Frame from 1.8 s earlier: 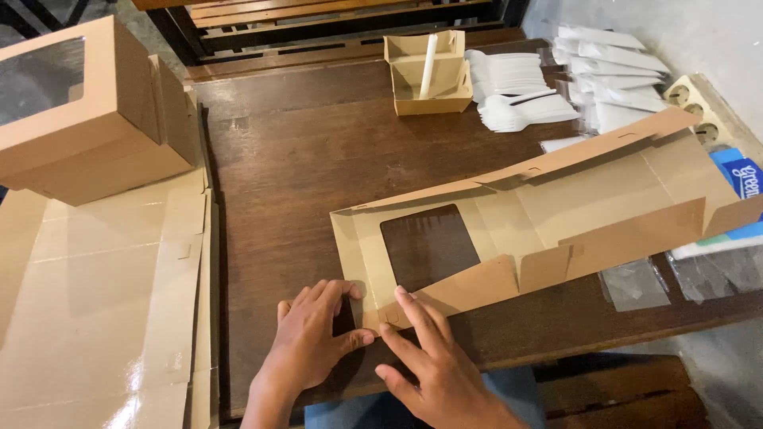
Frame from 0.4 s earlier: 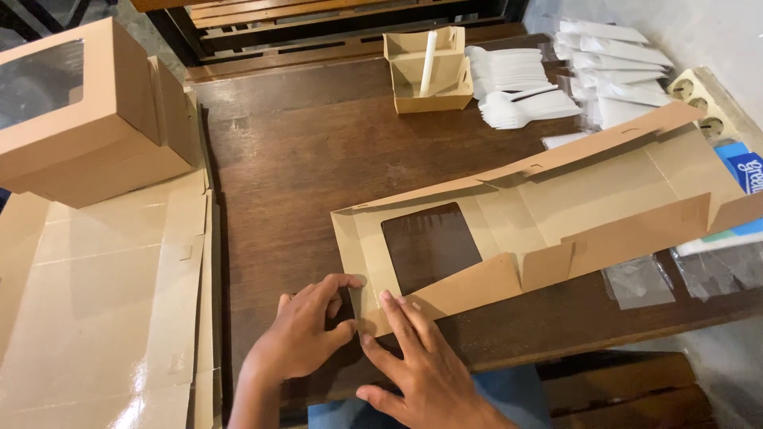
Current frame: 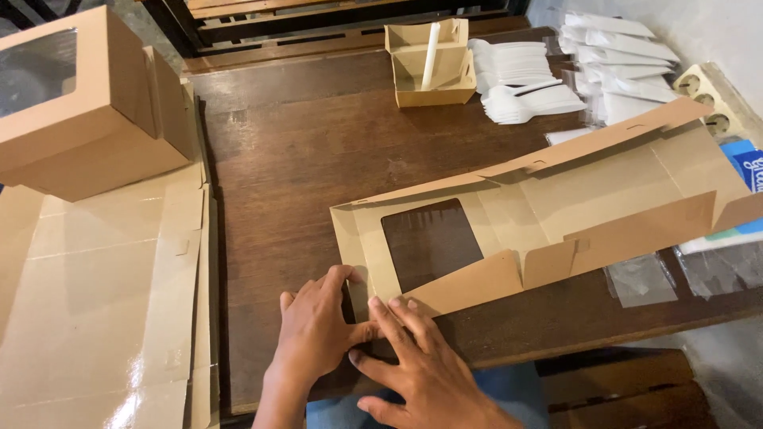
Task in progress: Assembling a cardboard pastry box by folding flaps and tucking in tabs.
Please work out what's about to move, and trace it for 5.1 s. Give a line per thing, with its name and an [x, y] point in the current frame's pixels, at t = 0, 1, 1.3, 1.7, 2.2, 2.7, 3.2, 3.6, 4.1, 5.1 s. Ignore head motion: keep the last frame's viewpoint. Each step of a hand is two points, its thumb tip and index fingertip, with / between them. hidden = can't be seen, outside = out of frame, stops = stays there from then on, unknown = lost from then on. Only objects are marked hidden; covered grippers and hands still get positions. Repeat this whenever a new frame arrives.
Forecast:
unfolded cardboard pastry box with window: [545, 212] [530, 215] [501, 208] [462, 242] [355, 209] [364, 213] [369, 204] [370, 191] [368, 178] [373, 175]
left hand: [383, 322]/[356, 286] [358, 317]/[354, 308] [312, 276]/[306, 268] [335, 298]/[316, 262] [314, 384]/[304, 316] [397, 400]/[332, 307] [386, 375]/[319, 298] [371, 332]/[347, 301] [368, 310]/[339, 275] [366, 290]/[345, 257]

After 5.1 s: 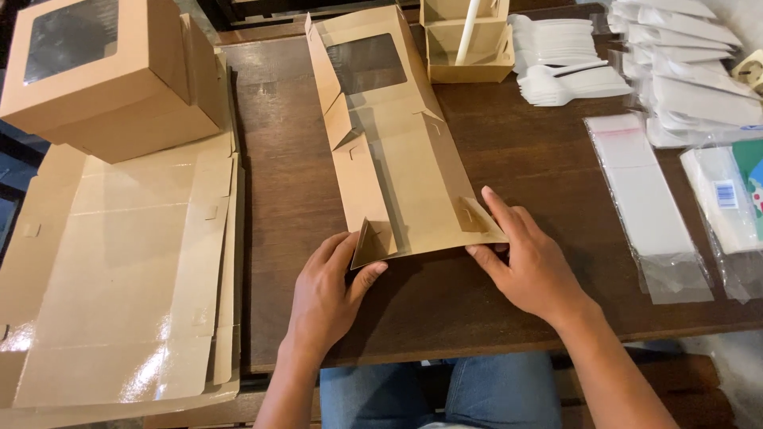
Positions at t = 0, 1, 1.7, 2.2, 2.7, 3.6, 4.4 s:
left hand: [384, 264]/[364, 231] [378, 287]/[367, 235] [364, 272]/[360, 261] [341, 293]/[344, 272] [362, 337]/[346, 271] [346, 323]/[343, 269] [345, 321]/[343, 270]
right hand: [474, 246]/[488, 189] [502, 251]/[473, 209] [493, 202]/[494, 211] [514, 200]/[484, 194] [534, 200]/[504, 188] [546, 234]/[513, 206] [544, 245]/[526, 226]

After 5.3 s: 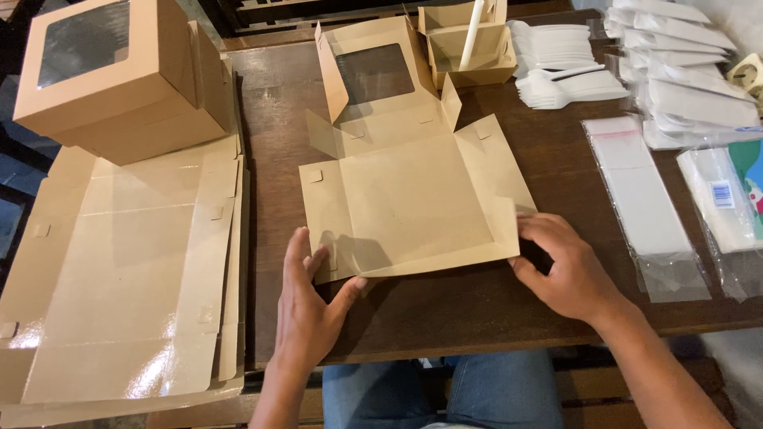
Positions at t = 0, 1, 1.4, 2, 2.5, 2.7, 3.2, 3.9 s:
unfolded cardboard pastry box with window: [401, 155] [394, 147] [385, 161] [380, 200] [384, 206] [385, 205] [386, 205] [397, 197]
left hand: [362, 282]/[303, 230] [355, 257]/[342, 241] [354, 273]/[343, 261] [335, 332]/[309, 309] [370, 340]/[334, 297] [418, 341]/[389, 310] [471, 329]/[458, 318] [461, 318]/[456, 316]
right hand: [515, 259]/[505, 229] [495, 238]/[499, 205] [486, 256]/[485, 226] [474, 319]/[476, 282] [479, 308]/[477, 270] [474, 308]/[471, 271] [485, 301]/[477, 265] [480, 300]/[473, 262]

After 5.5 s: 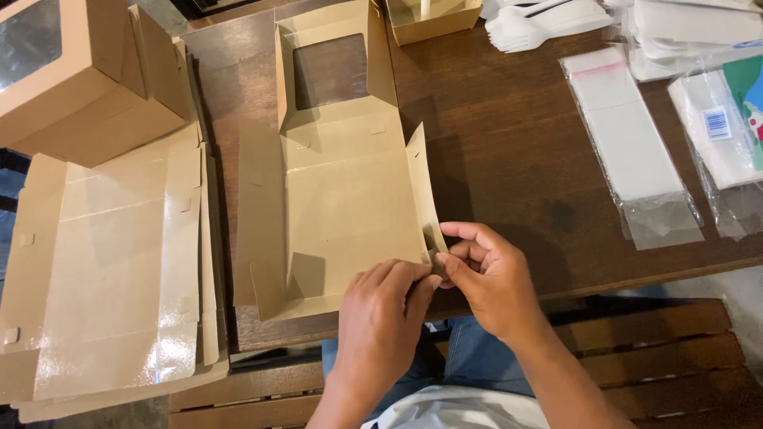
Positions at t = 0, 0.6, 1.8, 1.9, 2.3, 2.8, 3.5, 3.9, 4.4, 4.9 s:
unfolded cardboard pastry box with window: [346, 167] [337, 171] [332, 168] [332, 167] [329, 170] [332, 168] [343, 173] [361, 187] [376, 175] [401, 174]
left hand: [434, 277]/[428, 281] [408, 269]/[401, 278] [403, 251]/[398, 268] [403, 255]/[403, 268] [404, 258]/[406, 265] [406, 272]/[415, 285] [315, 348]/[314, 271] [389, 289]/[385, 290] [429, 274]/[418, 276] [464, 272]/[448, 283]
right hand: [438, 254]/[437, 230] [435, 262]/[425, 245] [420, 265]/[419, 274] [420, 263]/[419, 276] [428, 274]/[419, 262] [425, 270]/[430, 244] [495, 225]/[482, 214] [545, 167]/[534, 160] [517, 283]/[510, 263] [528, 299]/[494, 297]

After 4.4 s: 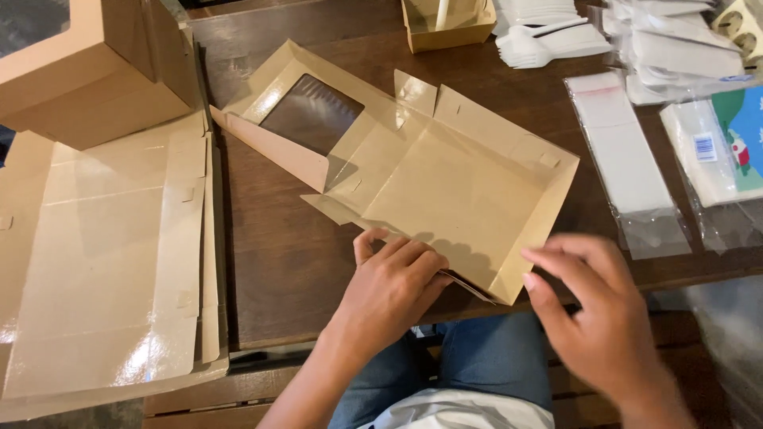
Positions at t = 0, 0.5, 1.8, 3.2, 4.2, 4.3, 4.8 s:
unfolded cardboard pastry box with window: [399, 174] [425, 174] [419, 171] [423, 171] [335, 226] [337, 221] [338, 212]
left hand: [448, 274]/[437, 275] [483, 273]/[469, 283] [506, 262]/[502, 273] [289, 176]/[298, 153] [309, 298]/[309, 264] [414, 257]/[410, 224] [476, 218]/[477, 216]
right hand: [539, 284]/[531, 265] [539, 301]/[502, 300] [514, 304]/[515, 316] [521, 312]/[527, 326] [500, 249]/[494, 258] [498, 249]/[495, 257] [487, 242]/[482, 249]

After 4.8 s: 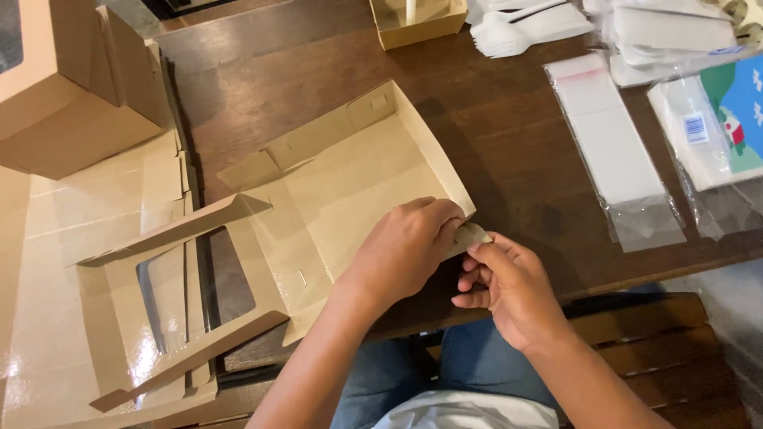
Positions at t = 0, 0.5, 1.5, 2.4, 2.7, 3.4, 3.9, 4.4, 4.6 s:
unfolded cardboard pastry box with window: [312, 226] [314, 226] [312, 225] [314, 229] [313, 230] [313, 235] [320, 241] stops
left hand: [453, 222]/[455, 220] [445, 213]/[445, 223] [449, 211]/[438, 227] [454, 214]/[463, 216] [448, 211]/[452, 216] [452, 218]/[461, 212] [465, 238]/[458, 233] [452, 246]/[450, 248] [412, 274]/[408, 278]
right hand: [468, 246]/[464, 253] [467, 250]/[465, 253] [464, 250]/[459, 251] [465, 228]/[462, 242] [475, 231]/[466, 244] [468, 222]/[462, 238] [488, 225]/[472, 203] [480, 230]/[473, 224] [488, 232]/[489, 227]

